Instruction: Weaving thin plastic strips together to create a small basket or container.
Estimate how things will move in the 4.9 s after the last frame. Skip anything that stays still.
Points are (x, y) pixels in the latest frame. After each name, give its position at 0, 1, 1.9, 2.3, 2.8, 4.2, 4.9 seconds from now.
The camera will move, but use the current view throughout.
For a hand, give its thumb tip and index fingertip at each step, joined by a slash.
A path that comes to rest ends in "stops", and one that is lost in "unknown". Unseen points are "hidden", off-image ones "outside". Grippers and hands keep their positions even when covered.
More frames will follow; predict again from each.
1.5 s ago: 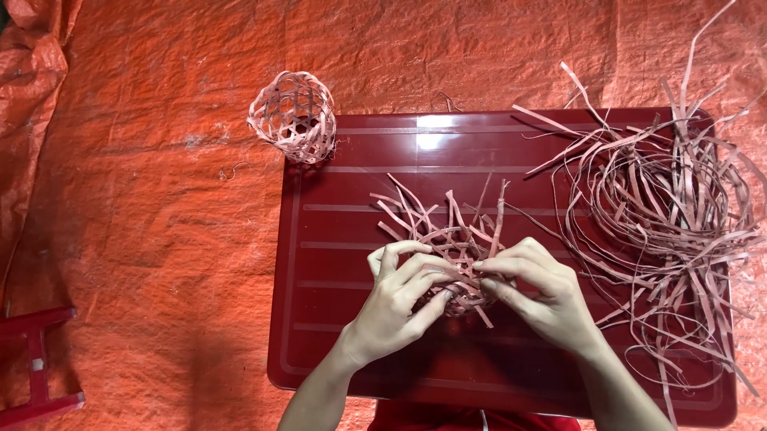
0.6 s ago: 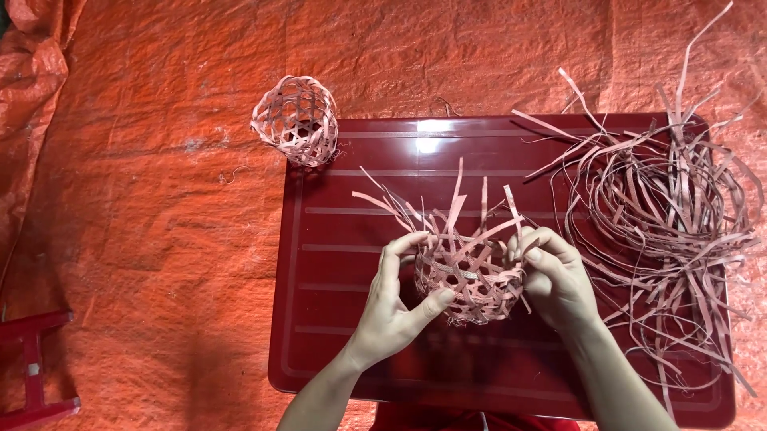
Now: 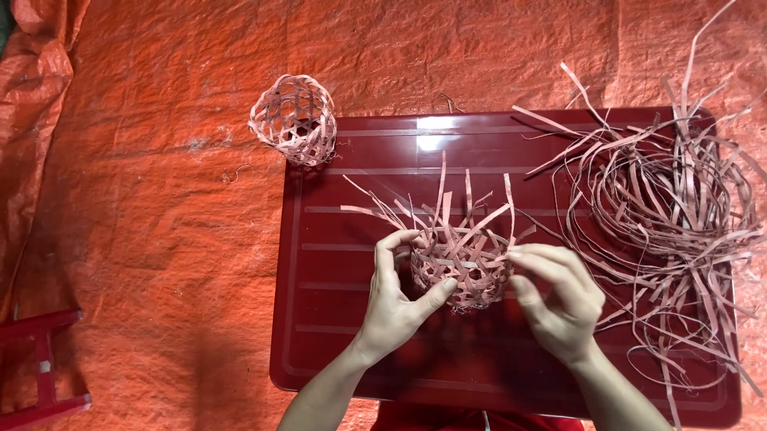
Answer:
unfinished pink woven basket: (461, 269) (469, 259) (463, 260) (457, 253) (459, 252) (477, 278) (458, 266)
left hand: (450, 283)/(417, 236) (468, 286)/(459, 263) (448, 301)/(457, 314) (453, 286)/(455, 267) (456, 296)/(445, 298) (453, 286)/(455, 275) (452, 284)/(441, 274)
right hand: (515, 275)/(515, 256) (494, 274)/(488, 263) (485, 298)/(476, 289) (482, 298)/(468, 296) (483, 285)/(479, 280) (513, 304)/(492, 302) (491, 292)/(483, 280)

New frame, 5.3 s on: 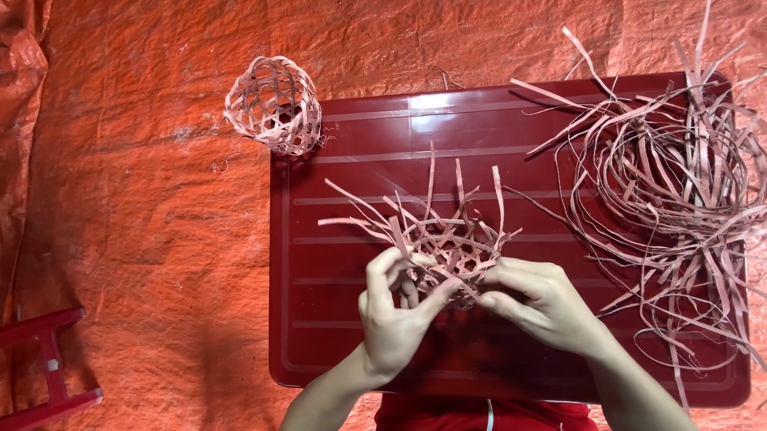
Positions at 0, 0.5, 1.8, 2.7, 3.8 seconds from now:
left hand: (453, 283)/(405, 250) (473, 311)/(483, 299) (477, 300)/(459, 295) (471, 299)/(466, 294) (475, 286)/(474, 262)
right hand: (481, 300)/(476, 288) (482, 299)/(485, 295) (484, 300)/(483, 299) (478, 299)/(482, 302) (481, 274)/(476, 253)

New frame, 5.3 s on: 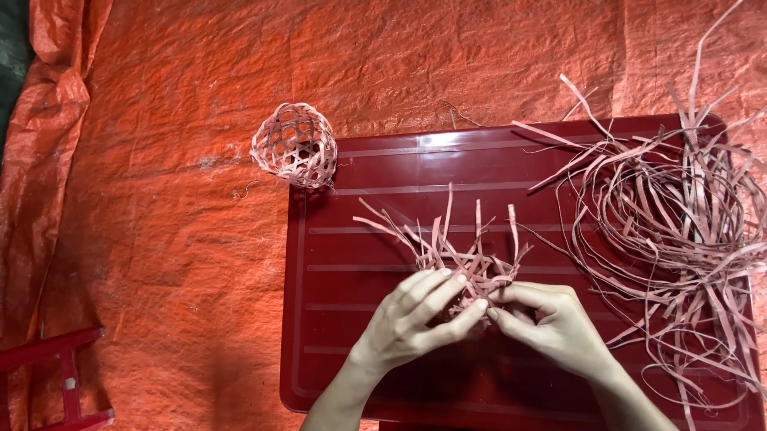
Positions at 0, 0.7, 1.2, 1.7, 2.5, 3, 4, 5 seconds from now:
left hand: (477, 322)/(484, 305) (455, 308)/(448, 290) (465, 312)/(455, 294) (468, 314)/(459, 295) (470, 317)/(461, 295) (474, 323)/(462, 303) (454, 308)/(443, 294) (456, 304)/(451, 289)
right hand: (490, 315)/(489, 306) (490, 321)/(480, 307) (512, 310)/(492, 297) (492, 311)/(489, 296) (493, 324)/(487, 299) (498, 329)/(486, 307) (526, 317)/(508, 292) (505, 303)/(502, 292)

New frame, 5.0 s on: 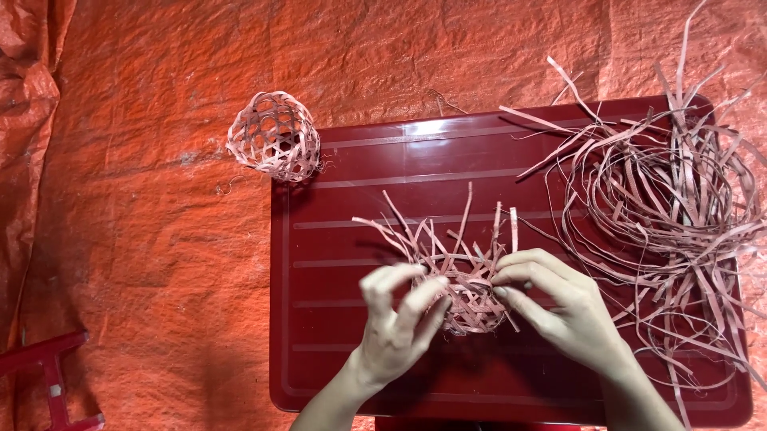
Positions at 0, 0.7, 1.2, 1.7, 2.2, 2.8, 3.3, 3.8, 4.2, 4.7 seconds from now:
unfinished pink woven basket: (461, 291) (446, 301) (447, 299) (458, 299) (458, 299) (459, 299) (460, 301) (462, 298) (461, 304) (457, 302)
left hand: (448, 297)/(442, 281) (437, 314)/(428, 301) (475, 344)/(453, 284) (473, 329)/(473, 288) (476, 333)/(477, 293) (482, 327)/(485, 295) (483, 332)/(490, 300) (477, 359)/(439, 260) (443, 303)/(445, 290) (442, 301)/(439, 290)
right hand: (498, 294)/(495, 282) (480, 312)/(470, 302) (487, 298)/(480, 288) (508, 284)/(496, 259) (500, 291)/(485, 287) (503, 298)/(490, 271) (495, 296)/(492, 299) (494, 300)/(492, 295) (492, 311)/(492, 309) (491, 306)/(487, 298)

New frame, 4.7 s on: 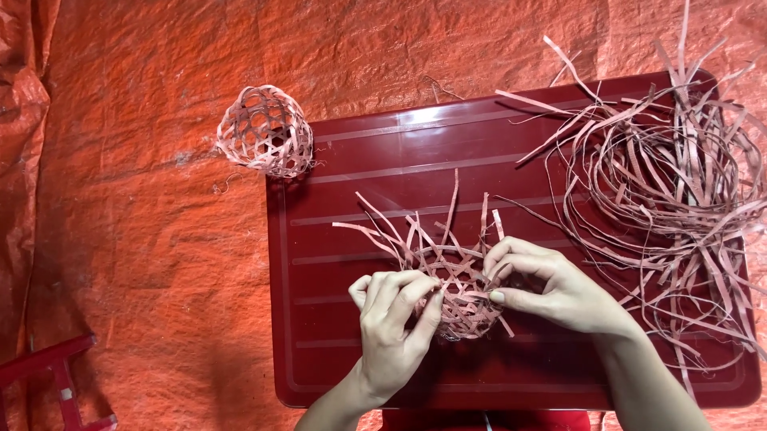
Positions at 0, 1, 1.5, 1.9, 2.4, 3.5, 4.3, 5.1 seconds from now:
unfinished pink woven basket: (457, 295) (459, 299) (460, 291) (457, 283) (457, 279) (451, 296) (459, 270) (456, 248)
left hand: (441, 295)/(438, 284) (444, 308)/(448, 292) (434, 295)/(450, 269) (461, 313)/(389, 270) (497, 316)/(485, 284) (513, 352)/(522, 343) (484, 311)/(463, 299) (457, 290)/(462, 290)
right hand: (492, 298)/(487, 290) (493, 303)/(494, 303) (498, 289)/(495, 285) (497, 283)/(498, 284) (496, 283)/(494, 284) (480, 297)/(490, 294) (494, 266)/(502, 268) (493, 270)/(484, 266)

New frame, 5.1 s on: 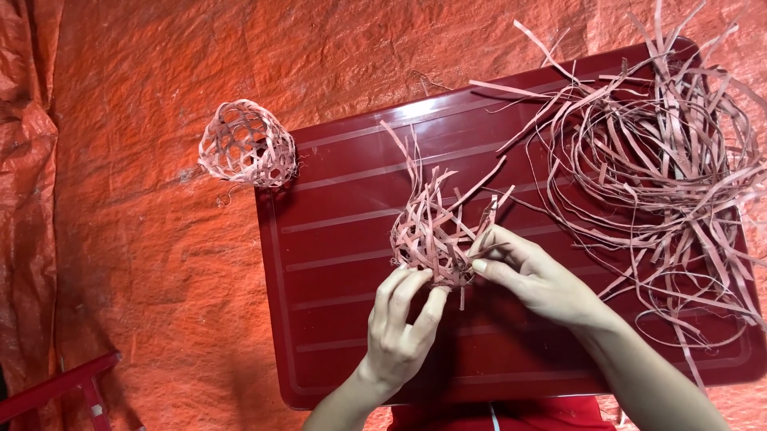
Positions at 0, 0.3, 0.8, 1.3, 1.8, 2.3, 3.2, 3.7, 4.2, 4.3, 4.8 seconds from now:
left hand: (436, 289)/(441, 289) (438, 286)/(439, 280) (450, 300)/(445, 292) (435, 296)/(428, 292) (423, 289)/(421, 284) (436, 284)/(424, 278) (470, 296)/(447, 310) (455, 293)/(423, 274) (450, 288)/(431, 282) (444, 289)/(431, 279) (453, 291)/(435, 276)
right hand: (475, 266)/(466, 262) (472, 264)/(459, 259) (471, 263)/(464, 259) (473, 263)/(468, 260) (475, 264)/(468, 264) (472, 270)/(463, 261) (468, 264)/(466, 264) (467, 265)/(457, 261) (464, 263)/(451, 255) (465, 263)/(452, 257) (468, 259)/(460, 260)

